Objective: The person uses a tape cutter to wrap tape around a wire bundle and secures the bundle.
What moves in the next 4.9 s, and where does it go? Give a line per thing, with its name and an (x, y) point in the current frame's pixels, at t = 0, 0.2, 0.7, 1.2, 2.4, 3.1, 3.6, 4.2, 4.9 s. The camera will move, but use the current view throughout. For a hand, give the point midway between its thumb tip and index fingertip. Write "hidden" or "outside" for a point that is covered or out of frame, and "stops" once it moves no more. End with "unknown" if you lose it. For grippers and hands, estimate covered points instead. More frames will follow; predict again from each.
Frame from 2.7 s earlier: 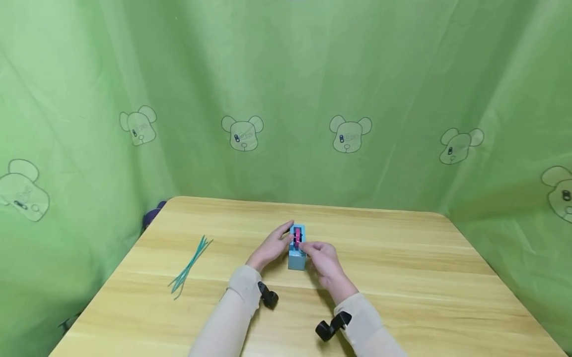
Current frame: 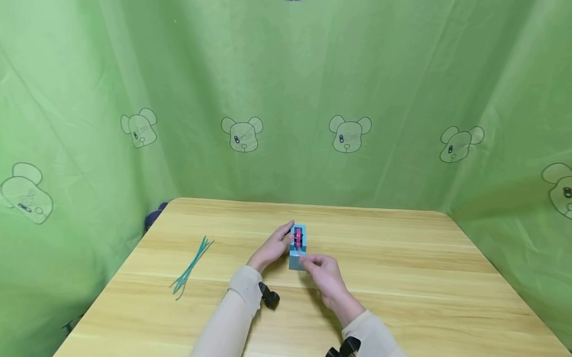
strip of clear tape: (299, 255) (299, 257) (297, 259) (298, 260) (299, 265) (297, 270) (298, 273) stops
right hand: (313, 260) (311, 263) (309, 267) (311, 269) (313, 275) (312, 284) (313, 289) (312, 291) (310, 294)

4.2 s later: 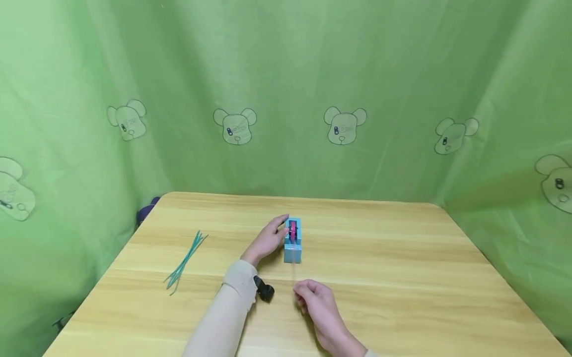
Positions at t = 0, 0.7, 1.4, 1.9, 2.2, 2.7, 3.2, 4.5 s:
left hand: (302, 220) (297, 219) (277, 221) (258, 223) (247, 226) (232, 230) (222, 236) (210, 247)

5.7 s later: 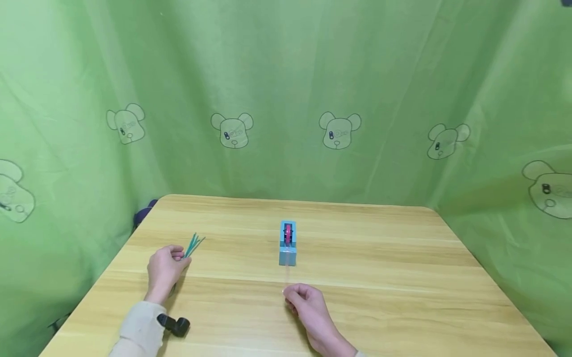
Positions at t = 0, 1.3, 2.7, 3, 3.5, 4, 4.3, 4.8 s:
bundle of green wires: (183, 260) (183, 259) (184, 252) (185, 250) (193, 242) (206, 241) (213, 245) (226, 252)
left hand: (203, 252) (199, 258) (203, 249) (204, 247) (212, 239) (224, 239) (232, 244) (244, 251)

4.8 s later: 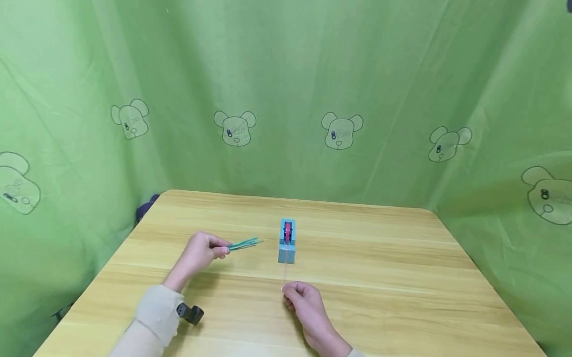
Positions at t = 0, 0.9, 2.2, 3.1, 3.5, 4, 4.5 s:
bundle of green wires: (227, 249) (237, 258) (247, 266) (258, 271) (265, 273) (271, 273) (276, 277)
left hand: (244, 248) (253, 257) (263, 266) (273, 269) (279, 272) (285, 273) (289, 276)

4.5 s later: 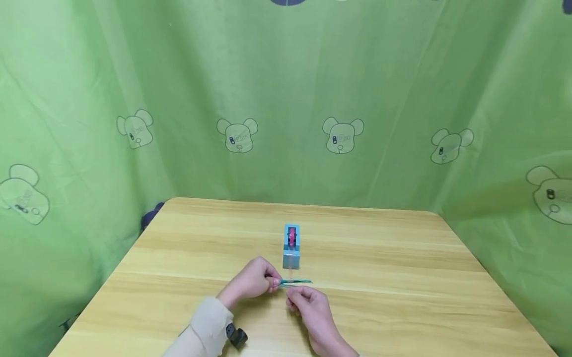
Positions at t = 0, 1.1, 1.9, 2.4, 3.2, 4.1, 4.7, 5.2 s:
bundle of green wires: (281, 283) (286, 286) stops

